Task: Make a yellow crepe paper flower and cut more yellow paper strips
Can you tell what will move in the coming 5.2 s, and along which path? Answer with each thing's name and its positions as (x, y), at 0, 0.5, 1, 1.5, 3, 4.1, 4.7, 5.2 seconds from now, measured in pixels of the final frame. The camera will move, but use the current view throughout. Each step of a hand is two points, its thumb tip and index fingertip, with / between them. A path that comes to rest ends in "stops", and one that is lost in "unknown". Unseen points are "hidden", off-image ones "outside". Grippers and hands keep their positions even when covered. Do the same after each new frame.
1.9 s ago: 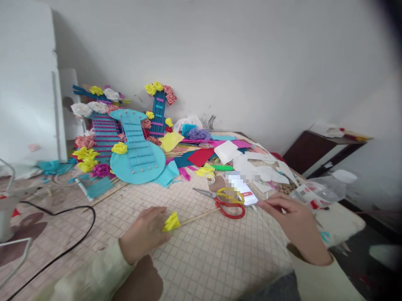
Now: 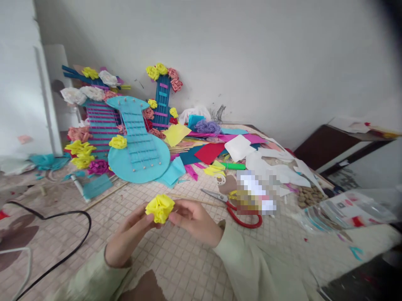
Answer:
yellow crepe paper flower: (160, 208) (164, 218) (166, 235) (162, 217) (164, 222) (183, 188) (185, 194) (179, 195)
left hand: (154, 214)/(159, 206) (153, 226)/(162, 214) (158, 237)/(163, 227) (162, 219)/(163, 212) (164, 223)/(166, 231) (174, 300)/outside (167, 244)/(168, 249) (167, 242)/(179, 229)
right hand: (168, 217)/(164, 209) (168, 228)/(167, 208) (180, 224)/(171, 226) (168, 219)/(170, 214) (170, 225)/(166, 213) (190, 195)/(190, 195) (191, 191)/(193, 193) (175, 213)/(176, 214)

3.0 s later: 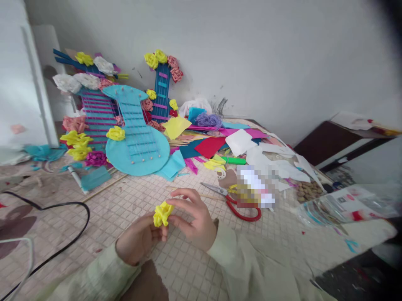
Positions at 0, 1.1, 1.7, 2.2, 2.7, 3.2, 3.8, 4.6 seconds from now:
yellow crepe paper flower: (163, 214) (182, 181) (184, 186) (179, 188) stops
left hand: (163, 215)/(165, 222) (173, 290)/(179, 300) (166, 235)/(168, 240) (166, 233)/(178, 221) (166, 241)/(183, 229) (176, 257)/(188, 253) (165, 232)/(176, 227) (164, 219)/(172, 211)
right hand: (169, 217)/(165, 205) (190, 188)/(190, 188) (191, 184)/(193, 186) (175, 205)/(175, 207) (200, 192)/(202, 193) (154, 236)/(155, 238) (276, 188)/(280, 199) (175, 198)/(173, 182)

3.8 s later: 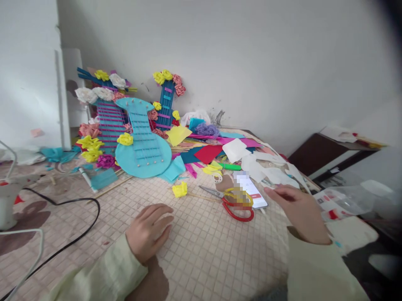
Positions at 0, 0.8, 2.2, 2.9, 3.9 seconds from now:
yellow crepe paper flower: (180, 190) (179, 189) (171, 212) (166, 210) (165, 215)
left hand: (168, 226)/(178, 222) (167, 216)/(174, 208) (159, 223)/(164, 216) (160, 213)/(164, 197) (161, 214)/(168, 209)
right hand: (264, 189)/(268, 199) (176, 198)/(175, 183) (182, 210)/(177, 213) (172, 219)/(169, 209) (170, 220)/(168, 211)

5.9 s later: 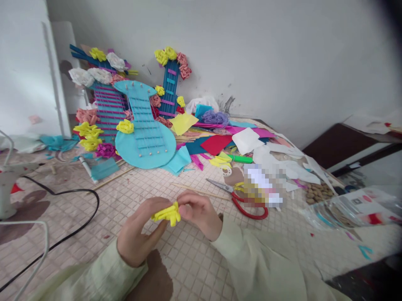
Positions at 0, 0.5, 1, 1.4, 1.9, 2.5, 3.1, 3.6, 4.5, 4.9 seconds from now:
yellow crepe paper flower: (168, 214) (166, 213) (165, 212) (163, 210) (166, 207) (166, 212) (167, 210) (169, 214) (171, 203) (171, 210)
left hand: (166, 220)/(172, 206) (163, 216)/(173, 208) (167, 215)/(169, 209) (163, 209)/(165, 208) (169, 214)/(172, 204) (171, 212)/(170, 210) (169, 211)/(171, 202) (167, 207)/(171, 203) stops
right hand: (177, 208)/(176, 212) (171, 220)/(174, 214) (170, 219)/(172, 214) (169, 216)/(169, 212) (172, 210)/(171, 208) (172, 212)/(172, 211) (172, 214)/(172, 212) (172, 213)/(174, 213) (184, 196)/(180, 205) (175, 213)/(173, 210)

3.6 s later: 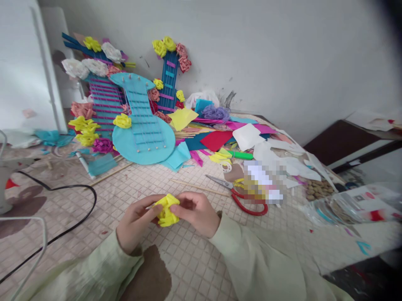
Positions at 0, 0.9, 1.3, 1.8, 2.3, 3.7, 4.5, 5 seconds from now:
yellow crepe paper flower: (167, 210) (169, 199) (169, 206) (170, 204) (165, 200) (45, 286) hidden hidden
white hot glue gun: (4, 180) (4, 180) (4, 180) (4, 180) (4, 180) (4, 180) outside (195, 87)
right hand: (170, 210)/(173, 209) (182, 193)/(179, 201) (173, 209)/(171, 206) (173, 207)/(175, 210) (183, 196)/(178, 197) (12, 204)/(31, 181) outside (132, 98)/(145, 126)

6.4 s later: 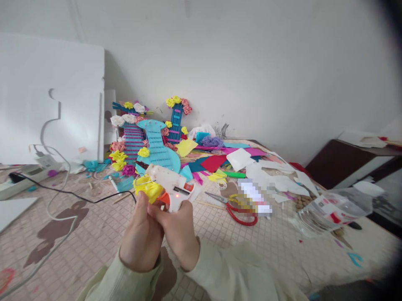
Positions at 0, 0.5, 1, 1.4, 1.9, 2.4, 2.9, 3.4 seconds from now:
yellow crepe paper flower: (148, 188) (142, 188) (99, 194) (97, 194) (169, 179) (166, 193) (165, 195) (162, 193)
white hot glue gun: (173, 186) (194, 185) (247, 170) (211, 174) (211, 175) (208, 181) (203, 192) (204, 194)
left hand: (143, 189)/(158, 184) (135, 193)/(150, 187) (90, 192)/(108, 191) (86, 192)/(112, 190) (170, 182)/(169, 177) (160, 189)/(167, 187) (161, 195)/(163, 183) (162, 196)/(162, 185)
right hand: (146, 203)/(155, 195) (164, 203)/(168, 205) (218, 174)/(223, 182) (196, 184)/(197, 187) (203, 183)/(200, 183) (201, 190)/(199, 193) (194, 202)/(192, 203) (195, 205)/(191, 203)

